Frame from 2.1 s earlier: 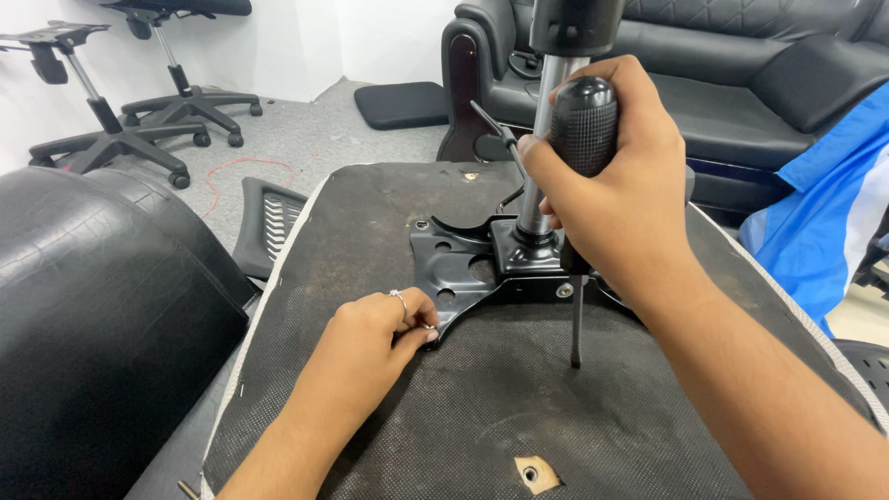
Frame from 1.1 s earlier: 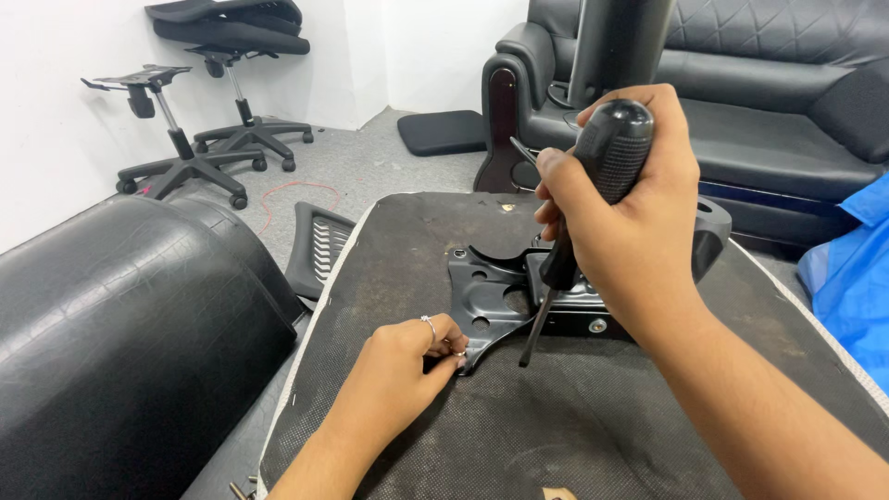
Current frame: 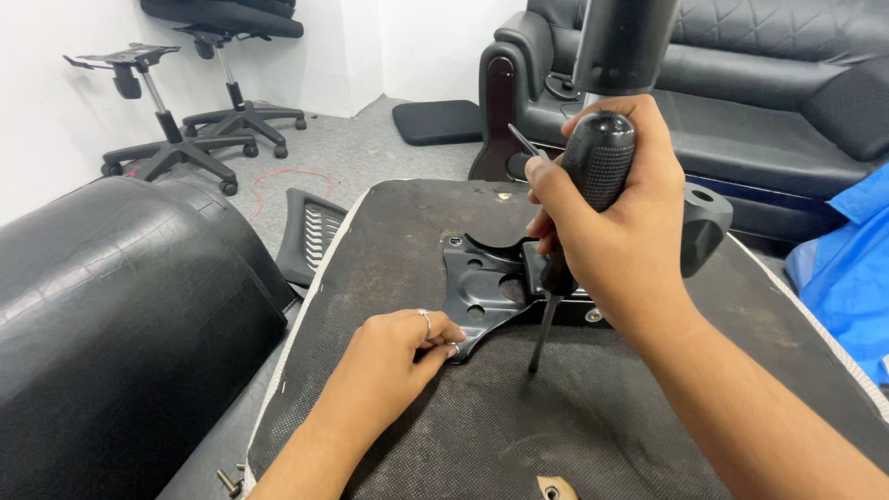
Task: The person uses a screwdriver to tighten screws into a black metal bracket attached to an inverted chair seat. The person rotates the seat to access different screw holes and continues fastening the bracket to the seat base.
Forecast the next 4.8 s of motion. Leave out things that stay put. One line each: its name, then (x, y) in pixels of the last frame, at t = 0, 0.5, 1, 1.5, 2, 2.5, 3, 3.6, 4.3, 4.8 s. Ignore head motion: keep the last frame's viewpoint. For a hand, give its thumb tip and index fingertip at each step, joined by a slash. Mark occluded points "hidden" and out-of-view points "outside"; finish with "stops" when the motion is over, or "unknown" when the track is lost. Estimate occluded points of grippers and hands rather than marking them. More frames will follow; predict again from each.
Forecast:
black-handled screwdriver: (572, 233) (583, 180) (578, 183) (569, 190) (578, 180) (545, 190) (521, 205) (523, 202) (518, 208) (504, 202)
left hand: (452, 349)/(455, 337) (459, 348)/(462, 324) (445, 345)/(453, 326) (448, 344)/(457, 324) (455, 356)/(461, 327) (456, 347)/(450, 318) (455, 347)/(447, 324) stops
right hand: (538, 167)/(574, 137) (567, 106)/(614, 99) (562, 117)/(605, 97) (553, 124)/(592, 98) (564, 110)/(611, 93) (526, 136)/(573, 105) (502, 180)/(533, 128) (503, 176)/(529, 131) (499, 191)/(525, 137) (484, 178)/(502, 75)

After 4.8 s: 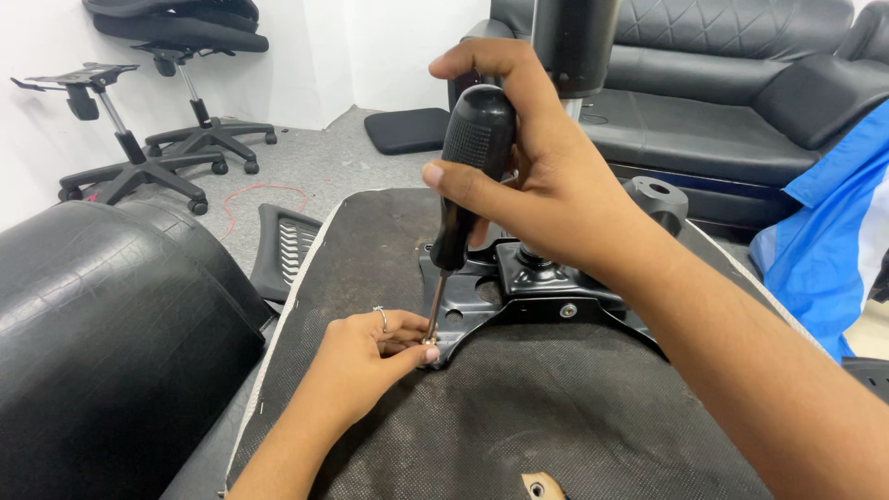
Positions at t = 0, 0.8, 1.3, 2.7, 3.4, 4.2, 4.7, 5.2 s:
black-handled screwdriver: (461, 206) (434, 202) (451, 204) (510, 199) (504, 202) (501, 210) (502, 208) (518, 205)
right hand: (440, 182)/(451, 82) (404, 199)/(399, 92) (410, 175)/(429, 92) (491, 143)/(516, 68) (487, 149)/(508, 75) (485, 158)/(503, 82) (489, 158)/(507, 83) (505, 155)/(521, 81)

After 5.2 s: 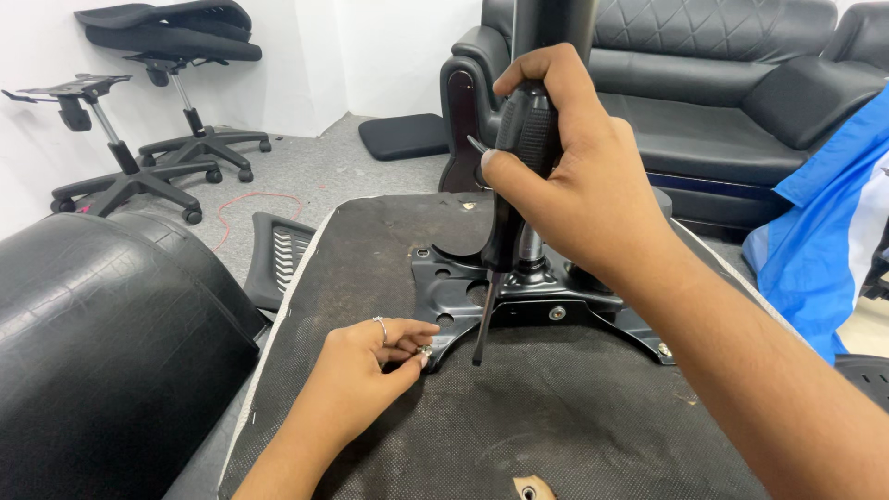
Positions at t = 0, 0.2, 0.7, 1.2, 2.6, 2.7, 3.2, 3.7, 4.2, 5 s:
black-handled screwdriver: (510, 211) (510, 216) (544, 300) (541, 332) (484, 335) (484, 335) (495, 319) (505, 238) (493, 242) (478, 212)
left hand: (424, 357)/(435, 324) (431, 362)/(432, 337) (430, 354)/(442, 332) (429, 351)/(432, 336) (428, 364)/(435, 344) (431, 366)/(437, 349) (426, 361)/(434, 339) (429, 357)/(429, 340) stops
right hand: (496, 162)/(510, 87) (497, 164)/(510, 93) (483, 225)/(495, 192) (470, 315)/(457, 275) (484, 355)/(480, 337) (483, 356)/(479, 337) (483, 338)/(474, 312) (473, 157)/(483, 122) (465, 211)/(465, 133) (458, 165)/(490, 102)

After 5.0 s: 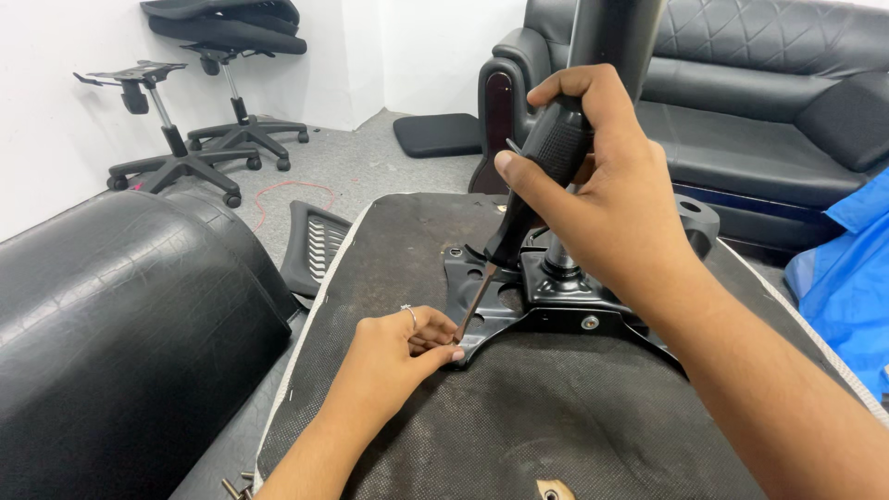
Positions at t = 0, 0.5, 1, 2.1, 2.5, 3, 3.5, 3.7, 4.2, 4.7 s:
black-handled screwdriver: (521, 211) (512, 215) (500, 215) (466, 224) (463, 221) (462, 226) (458, 230) (457, 229) (445, 238) (438, 244)
left hand: (457, 351)/(454, 334) (456, 350)/(454, 337) (451, 354)/(456, 334) (452, 353)/(453, 342) (451, 350)/(454, 339) (456, 351)/(454, 344) (462, 355)/(459, 346) (462, 357)/(452, 353) stops
right hand: (505, 164)/(541, 104) (498, 178)/(525, 109) (491, 198)/(497, 99) (441, 209)/(451, 99) (460, 220)/(445, 87) (450, 207)/(447, 103) (432, 200)/(432, 125) (443, 196)/(430, 113) (416, 209)/(406, 126) (398, 217)/(393, 137)

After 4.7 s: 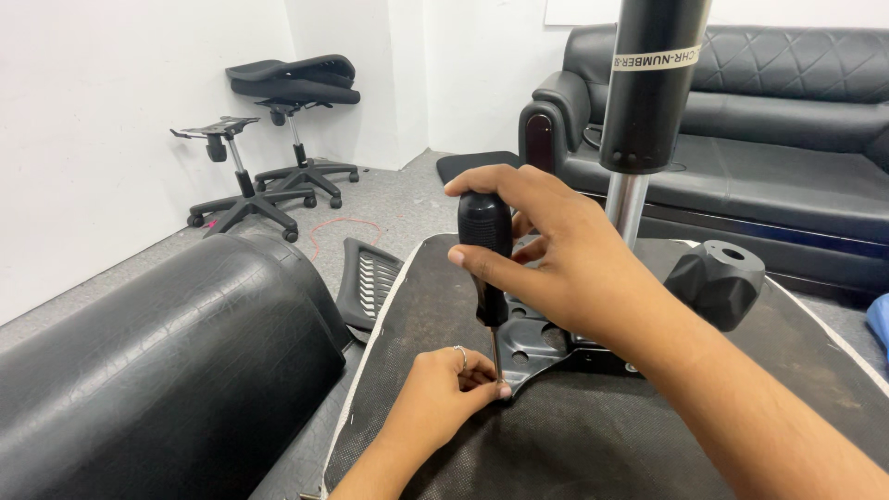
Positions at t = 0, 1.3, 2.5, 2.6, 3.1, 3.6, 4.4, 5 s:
black-handled screwdriver: (489, 282) (482, 290) (509, 279) (507, 280) (505, 280) (502, 286) (523, 281) (520, 272)
right hand: (455, 259)/(449, 189) (446, 272)/(436, 197) (476, 242)/(486, 168) (476, 242)/(486, 169) (475, 240)/(491, 175) (475, 251)/(490, 188) (498, 238)/(510, 177) (499, 227)/(513, 164)

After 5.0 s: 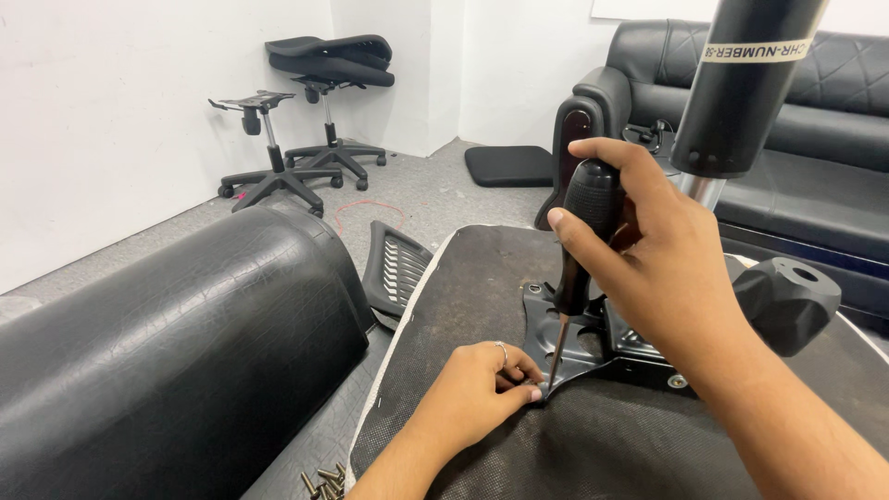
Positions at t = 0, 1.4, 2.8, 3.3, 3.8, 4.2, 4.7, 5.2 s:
black-handled screwdriver: (576, 268) (572, 275) (591, 287) stops
right hand: (559, 219)/(581, 153) (553, 233)/(574, 172) (572, 232)/(599, 178) (576, 235)/(605, 181) (565, 240)/(599, 189) stops

